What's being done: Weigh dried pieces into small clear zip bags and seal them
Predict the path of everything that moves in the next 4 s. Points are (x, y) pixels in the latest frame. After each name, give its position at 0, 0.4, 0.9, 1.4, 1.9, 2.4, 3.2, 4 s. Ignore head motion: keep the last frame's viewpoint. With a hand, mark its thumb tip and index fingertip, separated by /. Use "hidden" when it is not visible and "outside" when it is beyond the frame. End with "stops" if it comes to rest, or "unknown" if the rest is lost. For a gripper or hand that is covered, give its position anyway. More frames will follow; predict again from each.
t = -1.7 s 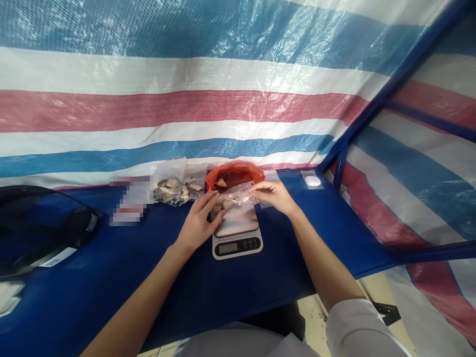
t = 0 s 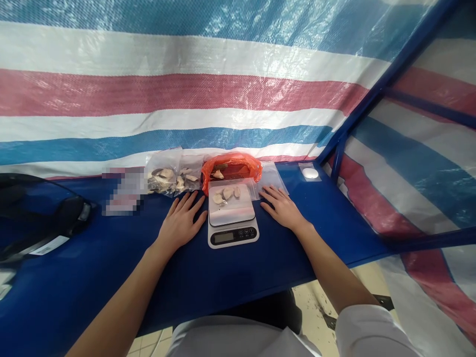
tan dried slice: (228, 193) (228, 193) (228, 193) (228, 193) (228, 195) (231, 197) (238, 200) (236, 207)
left hand: (205, 212)/(205, 197) (204, 212)/(204, 197) (204, 211)/(203, 197) (214, 200)/(217, 189) (222, 203)/(226, 194) (231, 182)/(233, 176) (232, 175)/(227, 178) (226, 179)/(225, 183)

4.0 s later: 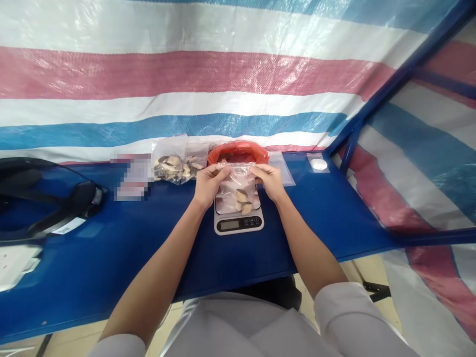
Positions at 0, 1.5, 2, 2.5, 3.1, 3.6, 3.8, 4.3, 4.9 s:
right hand: (249, 168)/(248, 169) (246, 171)/(246, 174) (247, 168)/(247, 170) (245, 169)/(245, 171) (243, 170)/(245, 170) (244, 170)/(244, 173) (247, 169)/(247, 170) (244, 171)/(244, 172) (242, 174)/(240, 178)

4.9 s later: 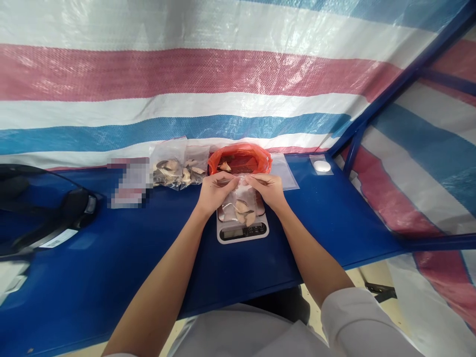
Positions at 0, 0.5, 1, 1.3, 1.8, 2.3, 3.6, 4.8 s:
clear zip bag: (242, 202) (241, 204) (242, 200) (243, 199) (244, 199) (243, 197) (197, 159) (192, 159)
tan dried slice: (241, 206) (240, 207) (241, 206) (243, 206) (245, 208) (243, 206) (194, 165) hidden
left hand: (241, 180)/(239, 183) (243, 180)/(240, 181) (240, 179)/(238, 179) (239, 178)/(237, 179) (239, 178)/(237, 181) (233, 175)/(234, 180) (157, 155)/(163, 154) (169, 163)/(173, 156)
right hand: (246, 179)/(244, 182) (248, 178)/(245, 183) (250, 174)/(248, 180) (249, 175)/(248, 179) (246, 175)/(244, 178) (252, 173)/(249, 177) (200, 152)/(200, 148) (181, 169)/(182, 158)

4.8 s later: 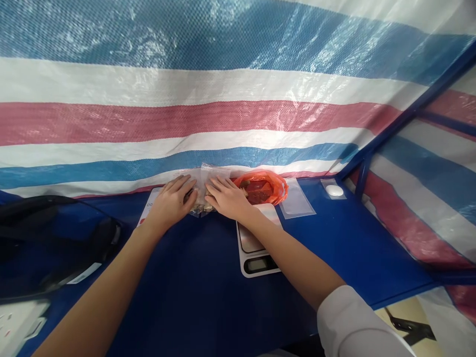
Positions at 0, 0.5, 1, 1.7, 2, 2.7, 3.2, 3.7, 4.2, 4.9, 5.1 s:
clear zip bag: (297, 198) (297, 198) (297, 198) (297, 198) (297, 198) (297, 198) (297, 198) (296, 198) (299, 204) (288, 216) (275, 221)
left hand: (196, 191)/(198, 183) (198, 190)/(201, 181) (225, 213)/(227, 203) (233, 233)/(231, 216) (233, 233)/(232, 216) (234, 232)/(231, 215) (233, 229)/(231, 213) (233, 229)/(231, 214) (232, 227)/(230, 218) (266, 202)/(264, 194) (262, 203)/(262, 190)
right hand: (206, 196)/(206, 185) (208, 192)/(206, 185) (264, 209)/(257, 199) (288, 220)/(282, 207) (288, 220)/(282, 207) (288, 221)/(283, 208) (288, 208)/(284, 198) (291, 206)/(286, 205) (302, 207)/(296, 206) (288, 204)/(280, 203) (281, 202)/(274, 201)

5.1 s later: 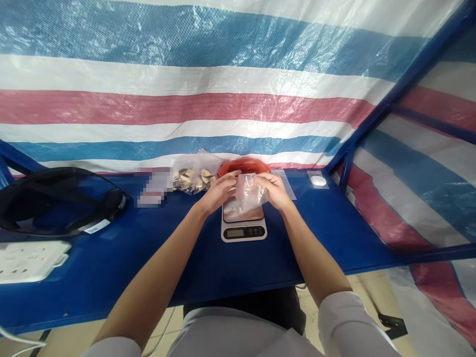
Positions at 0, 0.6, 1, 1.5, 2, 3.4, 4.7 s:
clear zip bag: (248, 194) (236, 184) (236, 180) (231, 188) (235, 188) stops
left hand: (239, 180)/(243, 172) (229, 172)/(227, 161) (229, 171)/(228, 162) (226, 173)/(226, 176) (225, 168)/(222, 171) (238, 177)/(233, 166) (244, 189)/(236, 168)
right hand: (253, 179)/(250, 180) (253, 164)/(245, 168) (237, 170)/(236, 170) (239, 167)/(236, 161) (241, 171)/(238, 173) (240, 174)/(238, 175) (246, 170)/(243, 170)

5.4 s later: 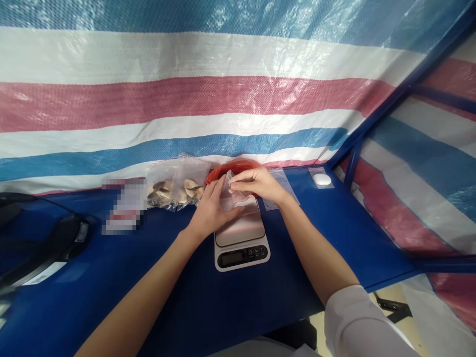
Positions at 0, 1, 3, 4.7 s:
clear zip bag: (233, 199) (225, 204) (204, 202) (211, 204)
left hand: (242, 208)/(228, 174) (240, 203)/(231, 180) (220, 192)/(216, 176) (230, 195)/(219, 169)

